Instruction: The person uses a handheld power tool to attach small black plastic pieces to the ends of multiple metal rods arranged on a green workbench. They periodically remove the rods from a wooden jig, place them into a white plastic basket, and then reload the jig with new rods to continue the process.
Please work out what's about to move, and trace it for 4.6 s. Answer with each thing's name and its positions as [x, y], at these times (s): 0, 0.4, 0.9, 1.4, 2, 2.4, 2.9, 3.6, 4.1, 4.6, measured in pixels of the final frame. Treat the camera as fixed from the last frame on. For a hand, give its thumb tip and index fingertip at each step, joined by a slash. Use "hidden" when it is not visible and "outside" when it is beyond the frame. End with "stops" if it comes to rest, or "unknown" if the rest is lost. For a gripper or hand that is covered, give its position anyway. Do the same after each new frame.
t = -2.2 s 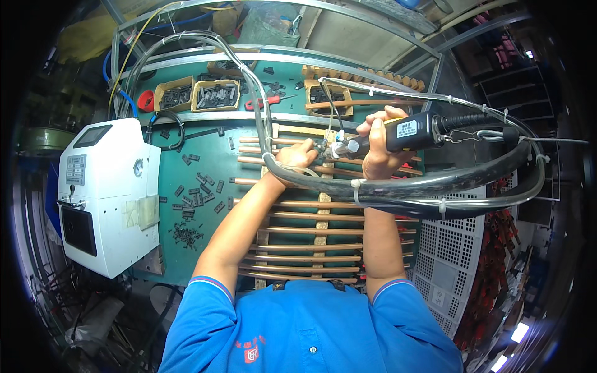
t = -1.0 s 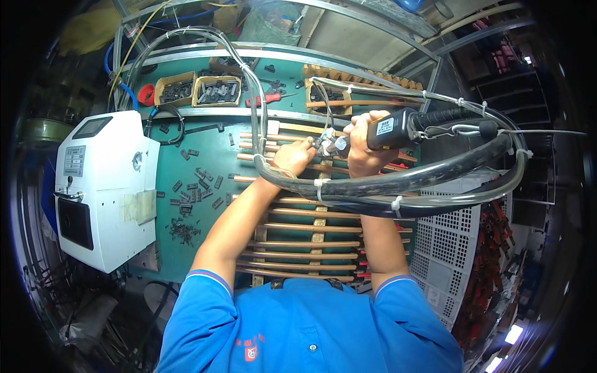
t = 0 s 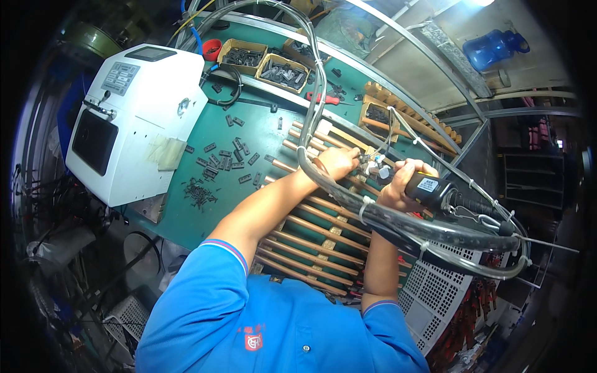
black power screwdriver with hoses: [416, 185] [418, 187] [416, 181] [443, 187] [438, 177] [433, 175] [428, 167] [430, 174] [422, 174] [417, 176]
right hand: [408, 163]/[420, 161] [410, 165]/[423, 161] [407, 161]/[421, 158] [449, 167]/[460, 163] [427, 159]/[441, 155] [422, 157]/[436, 152] [427, 172]/[436, 147] [423, 179]/[441, 153] [407, 153]/[425, 150] [403, 156]/[421, 152]

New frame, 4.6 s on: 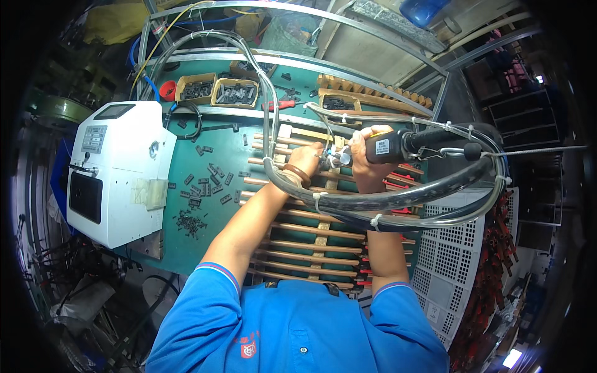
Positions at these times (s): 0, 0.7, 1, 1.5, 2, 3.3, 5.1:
black power screwdriver with hoses: [378, 149] [383, 138] [386, 133] [390, 128] [391, 130] [385, 133] [373, 130]
right hand: [356, 134]/[374, 125] [359, 127]/[374, 117] [385, 139]/[380, 112] [394, 142]/[394, 103] [365, 124]/[378, 113] [369, 126]/[372, 120] [359, 128]/[361, 115]

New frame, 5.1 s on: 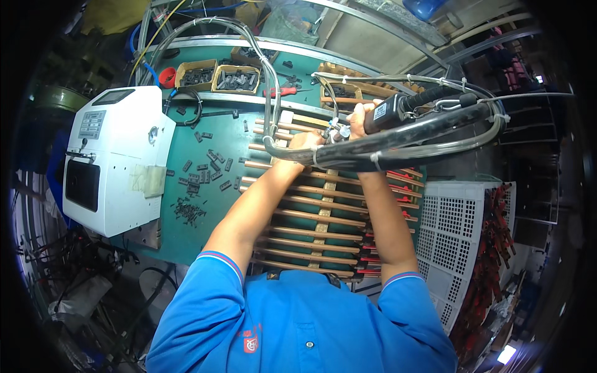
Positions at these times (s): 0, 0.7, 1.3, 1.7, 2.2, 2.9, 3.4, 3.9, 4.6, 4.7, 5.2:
black power screwdriver with hoses: [378, 117] [379, 114] [380, 103] [441, 122] [440, 135] [437, 151] [439, 150] [425, 158] [422, 157] [422, 158] [423, 162]
small black plastic piece: hidden hidden hidden hidden hidden hidden [298, 177] [302, 186] [307, 178] [309, 182] [308, 210]
left hand: [324, 144]/[320, 142] [322, 142]/[320, 140] [323, 135]/[323, 133] [318, 145]/[322, 140] [302, 124]/[301, 123] [306, 191]/[306, 184] [301, 185]/[307, 174] [300, 186]/[302, 171] [302, 183]/[303, 172] [303, 183]/[303, 173] [307, 213]/[314, 206]
right hand: [363, 114]/[365, 102] [358, 117]/[360, 106] [358, 107]/[369, 98] [431, 97]/[445, 88] [420, 118]/[430, 113] [417, 134]/[433, 122] [418, 133]/[436, 121] [405, 136]/[424, 124] [406, 136]/[425, 126] stops

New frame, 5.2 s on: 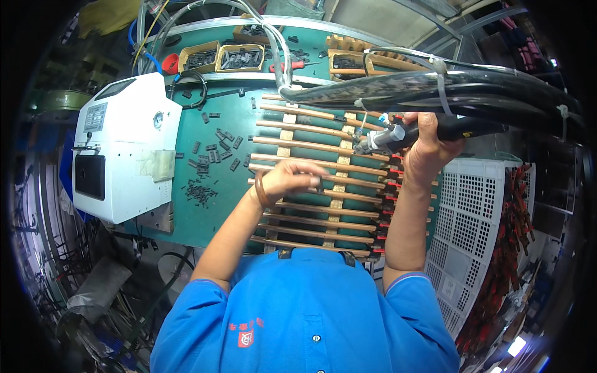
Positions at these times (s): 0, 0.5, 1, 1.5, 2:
black power screwdriver with hoses: [438, 129] [436, 127] [435, 109] [427, 99] [422, 95]
left hand: [318, 188]/[325, 181] [317, 284]/[334, 273] [327, 221]/[334, 213] [332, 134]/[330, 123] [333, 130]/[332, 122]
right hand: [420, 103]/[440, 92] [420, 103]/[439, 90] [422, 81]/[441, 72] [396, 94]/[411, 84] [395, 82]/[411, 72]

